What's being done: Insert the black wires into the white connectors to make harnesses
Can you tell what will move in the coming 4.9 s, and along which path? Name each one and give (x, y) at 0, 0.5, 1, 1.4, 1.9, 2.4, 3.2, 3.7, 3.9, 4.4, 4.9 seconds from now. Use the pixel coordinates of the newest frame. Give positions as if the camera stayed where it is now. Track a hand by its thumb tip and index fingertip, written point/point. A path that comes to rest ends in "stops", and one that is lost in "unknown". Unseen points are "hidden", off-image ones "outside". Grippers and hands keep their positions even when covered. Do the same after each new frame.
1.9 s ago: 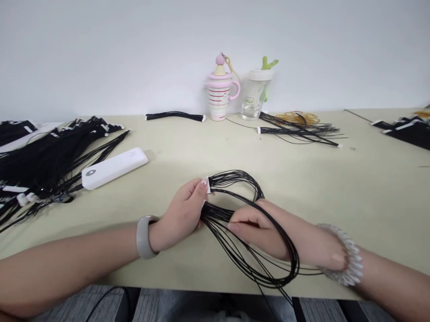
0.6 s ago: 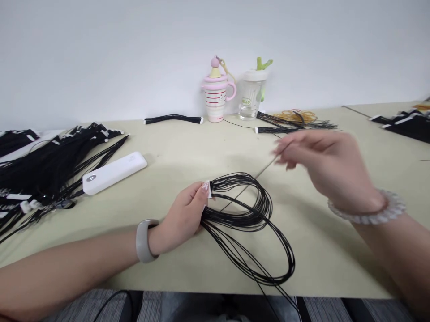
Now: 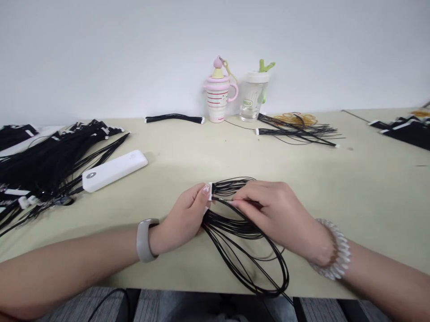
left hand: (211, 186)/(206, 207) (214, 189)/(208, 208) (217, 191)/(209, 207) (217, 191)/(210, 208) (219, 194)/(214, 211) (216, 184)/(210, 203) stops
right hand: (236, 202)/(237, 210) (233, 202)/(230, 205) (236, 205)/(231, 207) (235, 205)/(231, 206) (235, 207)/(227, 205) (234, 212)/(238, 198) (238, 229)/(247, 239) (323, 130)/(309, 122) (330, 123)/(317, 105) (241, 195)/(243, 205) (240, 195)/(244, 206)

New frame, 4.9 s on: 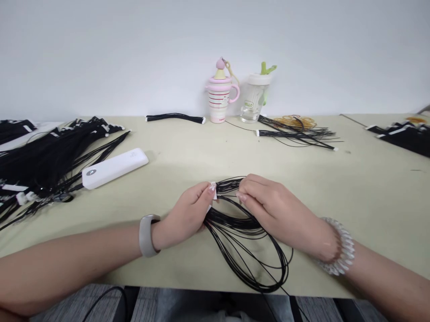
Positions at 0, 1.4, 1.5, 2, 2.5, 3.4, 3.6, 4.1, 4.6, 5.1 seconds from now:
black wire harness with white connectors: (245, 228) (245, 227) (245, 227) (245, 229) (244, 216) (245, 217) (244, 216) (245, 217) (244, 223) (243, 230)
left hand: (217, 186)/(211, 204) (218, 189)/(208, 205) (218, 188)/(209, 205) (220, 190)/(209, 207) (208, 181)/(208, 198) (213, 181)/(207, 200) (212, 180)/(209, 199) (212, 182)/(207, 201) (211, 185)/(205, 204) (213, 189)/(207, 207)
right hand: (241, 195)/(245, 206) (239, 197)/(246, 211) (239, 197)/(248, 211) (235, 198)/(237, 207) (250, 232)/(286, 235) (226, 226)/(245, 242) (233, 225)/(244, 237) (303, 144)/(297, 136) (243, 194)/(245, 201) (236, 200)/(240, 208)

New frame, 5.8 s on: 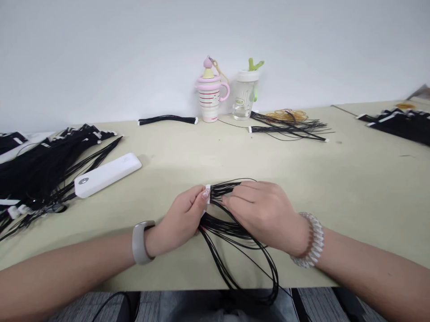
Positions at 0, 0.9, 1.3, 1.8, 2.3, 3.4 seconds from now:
black wire harness with white connectors: (236, 231) (234, 210) (235, 214) (237, 217) (238, 217) (241, 224)
left hand: (210, 190)/(203, 208) (198, 178)/(198, 196) (201, 183)/(197, 203) (203, 185)/(199, 203) (205, 186)/(199, 205) (212, 190)/(202, 207)
right hand: (227, 203)/(237, 212) (271, 157)/(266, 158) (257, 165)/(265, 119) (238, 191)/(240, 197) (247, 182)/(239, 188) (242, 187)/(241, 195)

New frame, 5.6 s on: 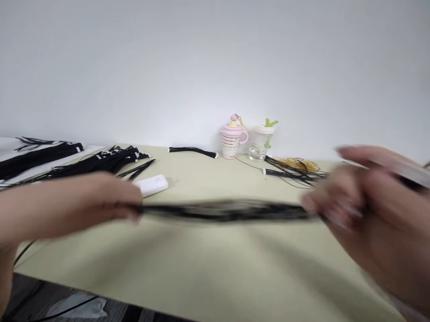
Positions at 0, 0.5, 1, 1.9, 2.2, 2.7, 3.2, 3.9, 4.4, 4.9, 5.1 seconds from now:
black wire harness with white connectors: hidden hidden hidden (241, 141) (244, 167) (273, 217) (299, 248) (267, 204) (266, 199) (271, 200) (264, 194)

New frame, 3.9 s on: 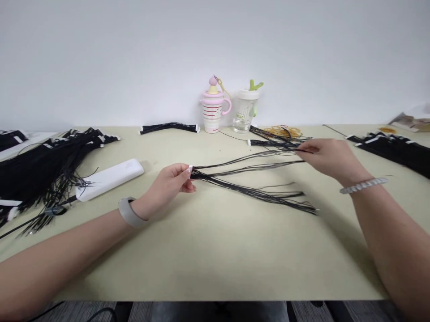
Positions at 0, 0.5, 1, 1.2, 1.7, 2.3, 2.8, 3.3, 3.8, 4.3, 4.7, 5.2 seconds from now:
black wire harness with white connectors: (252, 177) (250, 172) (255, 173) (248, 167) (238, 169) (216, 170) (223, 167) (225, 202) (219, 201) (215, 193) (214, 191) (210, 187)
left hand: (197, 170)/(192, 181) (209, 196)/(205, 186) (212, 210)/(201, 213) (211, 198)/(199, 204) (196, 169)/(191, 175) (172, 163)/(175, 163) (171, 160)/(175, 157) (177, 160)/(177, 157) (170, 159)/(179, 153) (159, 145)/(155, 143) (153, 143)/(149, 143) (143, 134)/(141, 135)
right hand: (297, 155)/(299, 155) (305, 139)/(302, 138) (327, 123)/(310, 128) (319, 131)/(295, 127) (299, 138)/(285, 139) (281, 177)/(262, 145) (286, 156)/(274, 148) (309, 282)/(291, 314) (314, 279)/(302, 310) (307, 268)/(299, 300) (315, 265)/(307, 295) (308, 262)/(305, 292)

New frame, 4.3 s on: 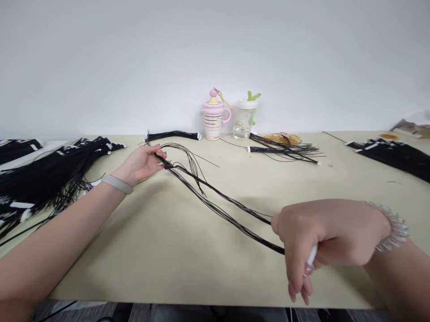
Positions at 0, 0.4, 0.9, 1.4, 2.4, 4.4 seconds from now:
black wire harness with white connectors: (214, 197) (213, 195) (209, 191) (211, 190) (219, 198) (183, 186)
left hand: (162, 152)/(159, 149) (157, 150)/(153, 150) (148, 141)/(146, 142) (138, 138)/(136, 139) (203, 184)/(210, 174) (150, 110)/(159, 141)
right hand: (302, 270)/(295, 303) (309, 267)/(303, 297) (303, 264)/(301, 295) (317, 255)/(314, 289) (307, 277)/(293, 296) (277, 183)/(272, 181)

